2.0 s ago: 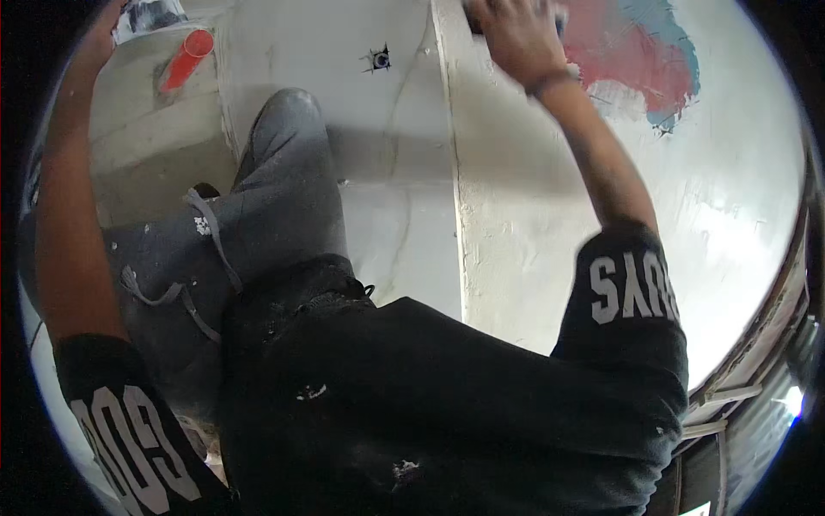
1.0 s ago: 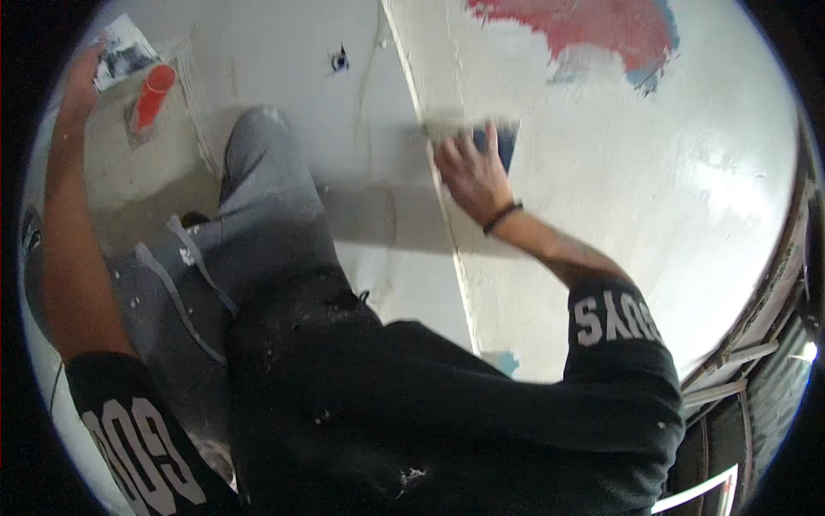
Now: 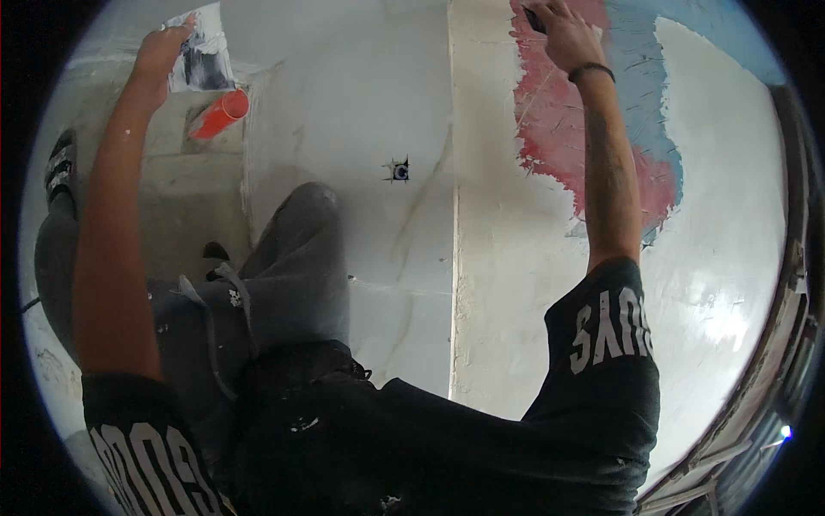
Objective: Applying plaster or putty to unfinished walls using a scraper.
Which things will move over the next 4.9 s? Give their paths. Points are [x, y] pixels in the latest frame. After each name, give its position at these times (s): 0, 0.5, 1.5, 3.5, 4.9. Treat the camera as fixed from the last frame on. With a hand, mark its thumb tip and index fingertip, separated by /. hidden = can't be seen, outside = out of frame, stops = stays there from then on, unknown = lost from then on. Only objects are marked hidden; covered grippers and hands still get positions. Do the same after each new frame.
dark blue steel scraper blade: [547, 17] [507, 43] [503, 300] [502, 283] [309, 220]
silver plaster-smeared scraper blade: [198, 52] [210, 54] [212, 54] [216, 42] [288, 269]
left hand: [191, 25]/[198, 33] [205, 25]/[210, 34] [202, 21]/[199, 22] [206, 11]/[212, 20] [291, 338]/[232, 282]
right hand: [529, 31]/[527, 18] [487, 46]/[478, 36] [488, 312]/[479, 293] [478, 294]/[474, 275] [324, 257]/[312, 210]

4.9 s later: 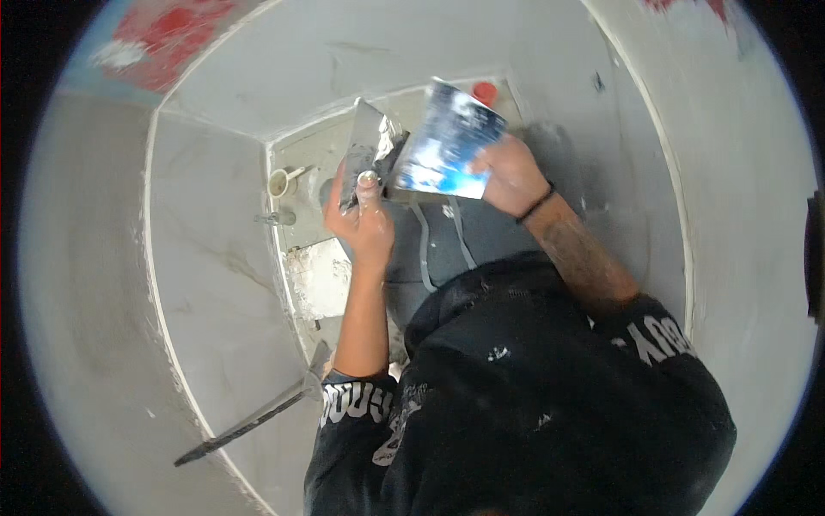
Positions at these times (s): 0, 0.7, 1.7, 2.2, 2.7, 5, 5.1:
dark blue steel scraper blade: [449, 142] [472, 99] [480, 128] [464, 22] hidden [315, 271] [317, 269]
silver plaster-smeared scraper blade: [371, 152] [399, 171] [396, 143] [400, 24] [327, 144] [315, 168] [314, 169]
left hand: [358, 175]/[352, 161] [380, 194]/[382, 162] [375, 150]/[385, 131] [370, 11]/outside [325, 152]/[325, 145] [319, 174]/[326, 169] [318, 174]/[327, 169]
right hand: [470, 166]/[453, 136] [503, 111]/[481, 87] [493, 153]/[485, 127] [475, 16]/[469, 12] [405, 116]/[397, 107] [312, 263]/[322, 263] [312, 265]/[322, 265]

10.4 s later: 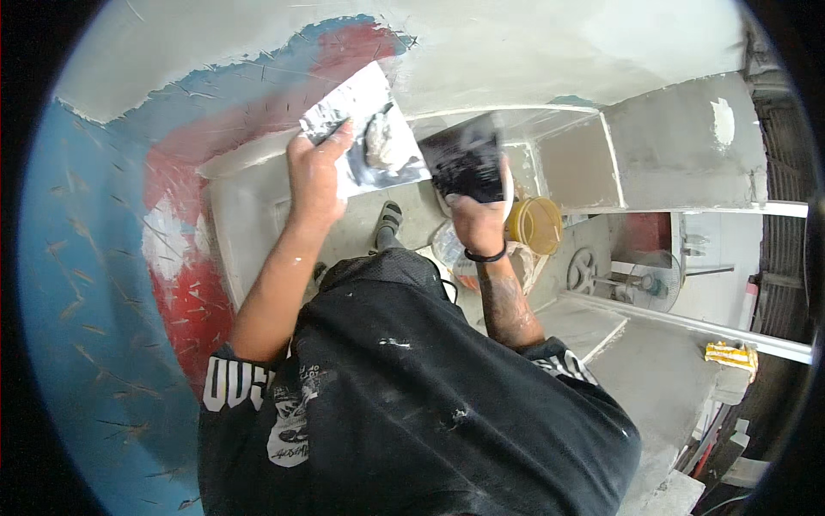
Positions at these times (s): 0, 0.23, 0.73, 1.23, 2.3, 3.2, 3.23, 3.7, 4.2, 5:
dark blue steel scraper blade: [464, 157] [449, 167] [492, 142] [335, 186] [336, 245] [192, 162] [191, 157] [174, 152] [181, 151] [234, 124]
silver plaster-smeared scraper blade: [366, 134] [371, 140] [371, 170] [309, 216] [330, 300] [372, 212] [375, 211] [389, 200] [401, 202] [404, 199]
left hand: [350, 131]/[356, 114] [360, 137]/[365, 119] [353, 153]/[363, 143] [290, 207]/[286, 195] [317, 301]/[308, 290] [362, 230]/[356, 227] [366, 226]/[360, 225] [390, 210]/[388, 208] [401, 214]/[399, 211] [408, 208]/[409, 208]
right hand: [452, 202]/[468, 151] [451, 211]/[462, 158] [507, 161]/[500, 126] [359, 155]/[323, 185] [326, 243]/[307, 259] [171, 165]/[172, 171] [172, 158]/[174, 164] [186, 155]/[180, 154] [195, 150]/[186, 155] [243, 124]/[230, 136]

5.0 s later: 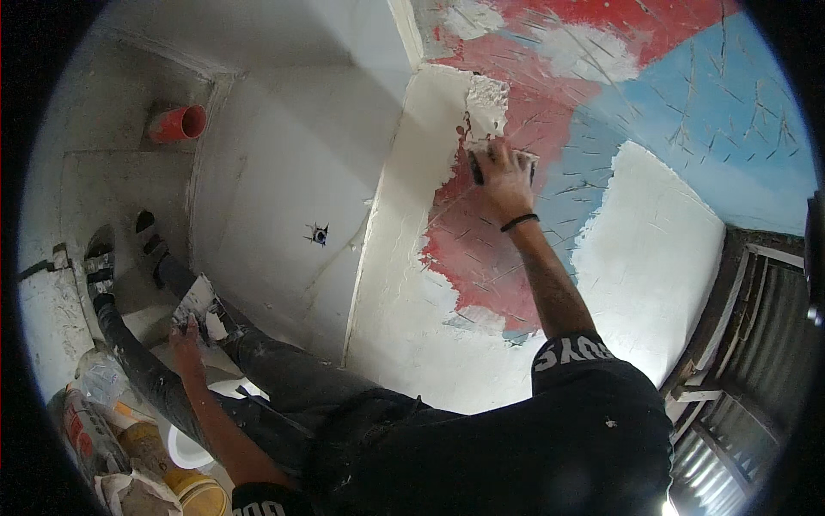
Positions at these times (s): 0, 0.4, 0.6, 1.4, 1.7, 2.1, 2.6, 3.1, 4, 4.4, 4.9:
dark blue steel scraper blade: [503, 165] [511, 95] [511, 108] [514, 101] [500, 153] [512, 117] [501, 96] [483, 156] [487, 204] [495, 94] [461, 207]
right hand: [490, 168]/[486, 147] [494, 99]/[491, 85] [493, 112]/[489, 99] [493, 101]/[490, 90] [485, 156]/[480, 141] [496, 129]/[489, 112] [483, 95]/[480, 83] [467, 165]/[466, 147] [474, 206]/[470, 185] [479, 96]/[476, 83] [440, 209]/[438, 189]

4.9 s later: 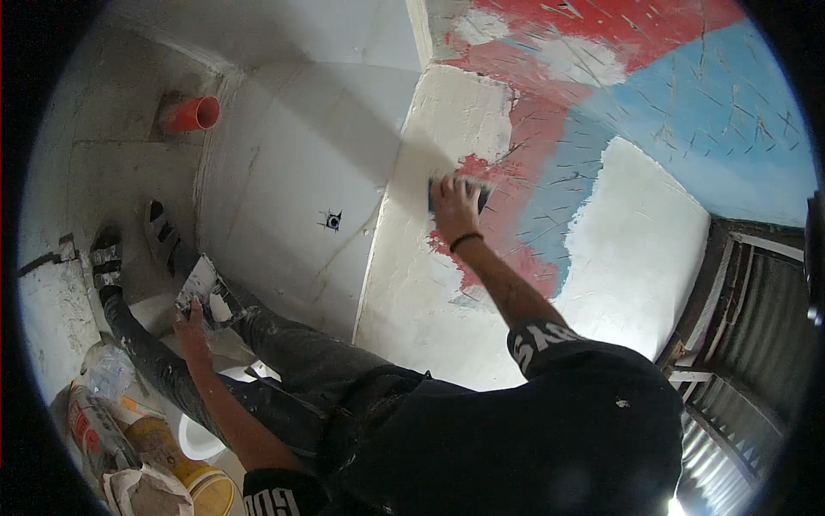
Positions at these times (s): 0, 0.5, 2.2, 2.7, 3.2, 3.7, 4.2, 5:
dark blue steel scraper blade: [459, 195] [507, 101] [705, 450] outside [467, 319] [528, 110] [521, 103] [519, 143]
silver plaster-smeared scraper blade: [205, 292] [204, 297] hidden [167, 486] [185, 288] [241, 278] [229, 285] [224, 282]
right hand: [439, 197]/[437, 178] [493, 102]/[487, 89] [697, 368]/[727, 463] [537, 414]/outside [484, 320]/[455, 241] [509, 111]/[506, 94] [501, 100]/[499, 88] [498, 146]/[496, 128]

